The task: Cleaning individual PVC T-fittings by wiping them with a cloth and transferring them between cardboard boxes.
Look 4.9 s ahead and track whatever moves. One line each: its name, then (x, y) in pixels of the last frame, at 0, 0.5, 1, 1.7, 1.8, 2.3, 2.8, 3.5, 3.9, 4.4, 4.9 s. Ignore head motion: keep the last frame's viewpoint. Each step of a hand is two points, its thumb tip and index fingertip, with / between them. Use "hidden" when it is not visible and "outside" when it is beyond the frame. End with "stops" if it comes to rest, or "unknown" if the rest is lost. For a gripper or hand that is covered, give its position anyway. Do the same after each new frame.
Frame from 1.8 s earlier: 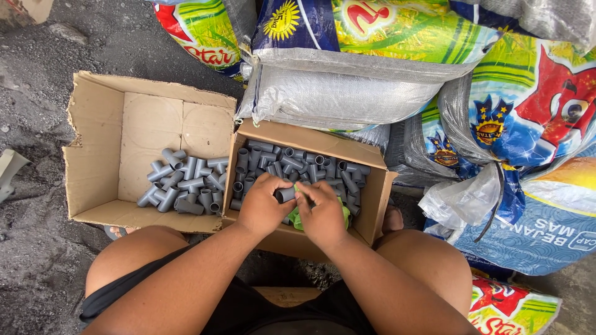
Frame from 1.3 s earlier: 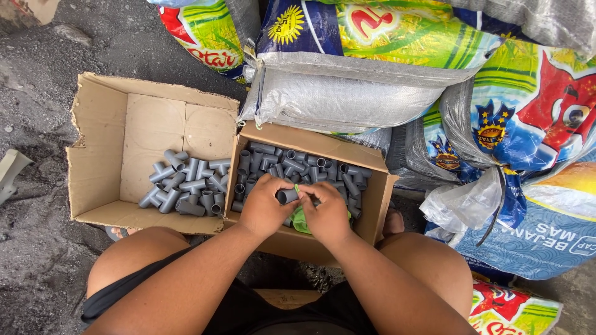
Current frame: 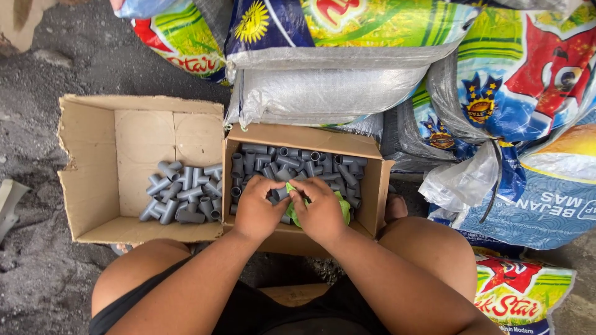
green cloth: (315, 209) (296, 212) (300, 211) (317, 201) (334, 209) (317, 207) (332, 207) (331, 206) (329, 209) (314, 203) (297, 211)
grey PVC T-fitting: (277, 195) (279, 196) (285, 191) (280, 187) (277, 189) (276, 185) (279, 184) (282, 175) (282, 179) (286, 178) (284, 192)
left hand: (287, 197)/(281, 187) (287, 196)/(285, 187) (291, 198)/(287, 186) (288, 191)/(279, 183) (289, 193)/(278, 182) (290, 190)/(277, 181) (279, 176)/(282, 177) (271, 174)/(278, 171) (266, 174)/(277, 178) (274, 177)/(281, 177) (286, 183)/(291, 176)
right hand: (295, 190)/(291, 180) (294, 189)/(290, 181) (302, 184)/(299, 175) (282, 200)/(294, 170) (273, 210)/(286, 173) (277, 213)/(287, 176) (274, 216)/(286, 173) (278, 213)/(291, 174) (273, 220)/(287, 182) (282, 206)/(291, 180) (297, 193)/(291, 182)

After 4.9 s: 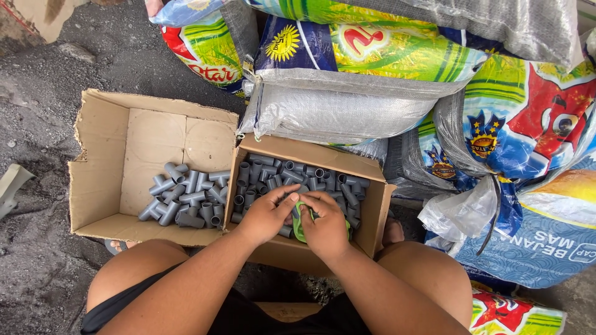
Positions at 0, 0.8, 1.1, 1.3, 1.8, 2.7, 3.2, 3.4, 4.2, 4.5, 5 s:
green cloth: (302, 223) (302, 230) (301, 231) (293, 234) (299, 229) (299, 229) (297, 231) (298, 232) (299, 230) stops
left hand: (295, 194)/(299, 188) (298, 202)/(302, 194) (297, 195)/(294, 196) (291, 192)/(294, 203) (287, 197)/(291, 191) (286, 205)/(294, 193) (294, 213)/(296, 190) stops
right hand: (303, 206)/(299, 194) (299, 206)/(299, 197) (299, 209)/(298, 202) (297, 212)/(294, 209) (294, 213)/(292, 208) (297, 205)/(299, 199) (298, 205)/(296, 200) (300, 207)/(297, 200) (299, 206)/(294, 201) (309, 201)/(302, 192) (300, 206)/(293, 199)

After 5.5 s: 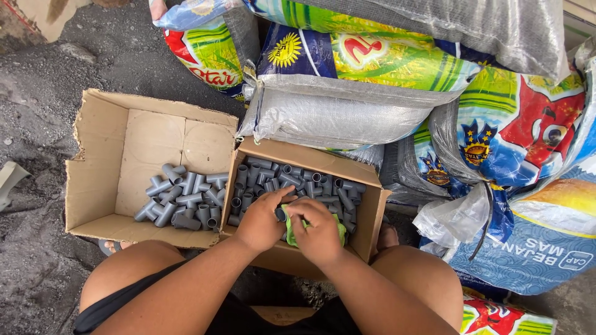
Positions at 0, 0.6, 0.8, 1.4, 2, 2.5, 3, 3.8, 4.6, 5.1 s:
green cloth: (294, 229) (303, 233) (297, 231) (298, 225) (288, 234) (291, 234) (318, 227) (322, 233) (319, 232) (318, 228)
grey PVC T-fitting: (282, 211) (291, 213) (288, 212) (285, 202) (278, 208) (205, 209) (192, 181) stops
left hand: (288, 217)/(292, 187) (286, 219)/(296, 197) (285, 217)/(293, 193) (291, 210)/(285, 192) (268, 218)/(263, 205) (190, 223)/(183, 223) (253, 220)/(248, 209) (288, 229)/(278, 215) (276, 218)/(272, 215) (304, 210)/(294, 206)
right hand: (292, 213)/(283, 208) (311, 202)/(302, 193) (302, 205)/(294, 197) (308, 203)/(300, 200) (291, 217)/(288, 219) (286, 209)/(294, 203) (326, 187)/(335, 183) (331, 219)/(323, 216) (328, 218)/(321, 216) (327, 200)/(325, 194)

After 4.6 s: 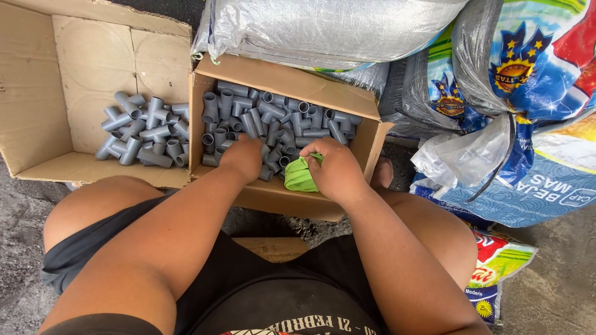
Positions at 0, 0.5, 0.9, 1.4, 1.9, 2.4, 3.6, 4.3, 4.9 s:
green cloth: (301, 174) (297, 173) (281, 195) (272, 213) (289, 198) (289, 193) (276, 185) (290, 187) (277, 182)
grey PVC T-fitting: hidden (278, 137) (262, 174) (250, 198) (253, 177) (257, 165) (265, 162) (266, 156) (269, 161)
left hand: (254, 155)/(251, 152) (279, 151)/(269, 144) (268, 193)/(262, 166) (247, 203)/(250, 192) (246, 166)/(256, 173) (242, 157)/(260, 167) (250, 149)/(269, 171) (248, 144)/(265, 174) (256, 148)/(267, 180)
right hand: (311, 158)/(303, 155) (308, 138)/(306, 131) (285, 169)/(278, 163) (269, 204)/(265, 187) (265, 190)/(258, 180) (261, 186)/(253, 177) (277, 168)/(271, 160) (261, 181)/(255, 175) (277, 159)/(278, 148)

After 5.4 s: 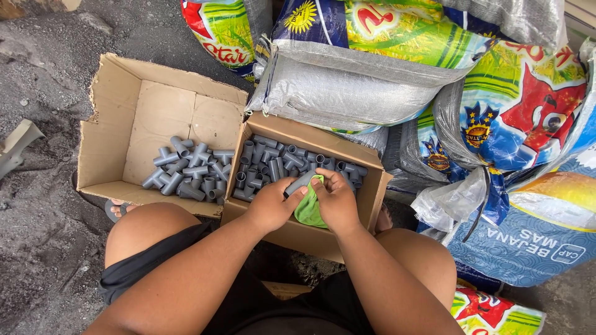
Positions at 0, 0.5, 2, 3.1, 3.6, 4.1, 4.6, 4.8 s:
green cloth: (310, 207) (304, 204) (297, 207) (296, 208) (293, 208) (300, 204) (299, 204) (297, 209)
left hand: (306, 189)/(301, 182) (297, 182)/(294, 186) (290, 180)/(294, 194) (289, 178)/(293, 194) (284, 175)/(293, 189) (289, 183)/(292, 184) stops
right hand: (318, 180)/(320, 173) (310, 184)/(310, 177) (300, 193)/(295, 180) (299, 194)/(295, 181) (296, 195)/(290, 186) (304, 189)/(304, 183) (306, 189)/(306, 183) (295, 198)/(295, 191)

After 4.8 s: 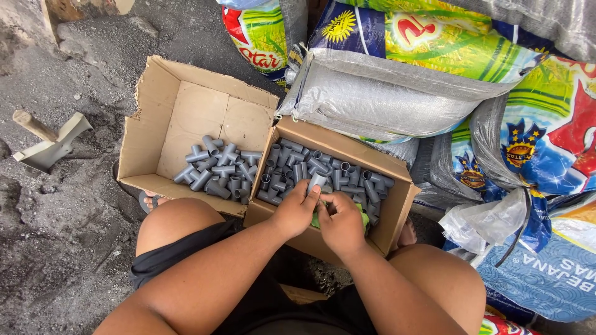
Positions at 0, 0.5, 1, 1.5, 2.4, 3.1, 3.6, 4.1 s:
grey PVC T-fitting: (316, 184) (320, 187) (324, 193) (323, 188) (320, 188) (315, 185) (318, 187) (319, 188)
left hand: (315, 185)/(318, 189) (324, 194)/(321, 187) (327, 200)/(324, 190) (327, 197)/(321, 187) (325, 193)/(319, 188) (318, 189)/(316, 185) (322, 193)/(317, 185) (323, 192)/(316, 186)
right hand: (320, 205)/(320, 197) (333, 196)/(333, 184) (339, 193)/(336, 183) (335, 194)/(334, 187) (333, 198)/(333, 185) (322, 203)/(321, 191) (329, 200)/(328, 187) (329, 200)/(328, 188)

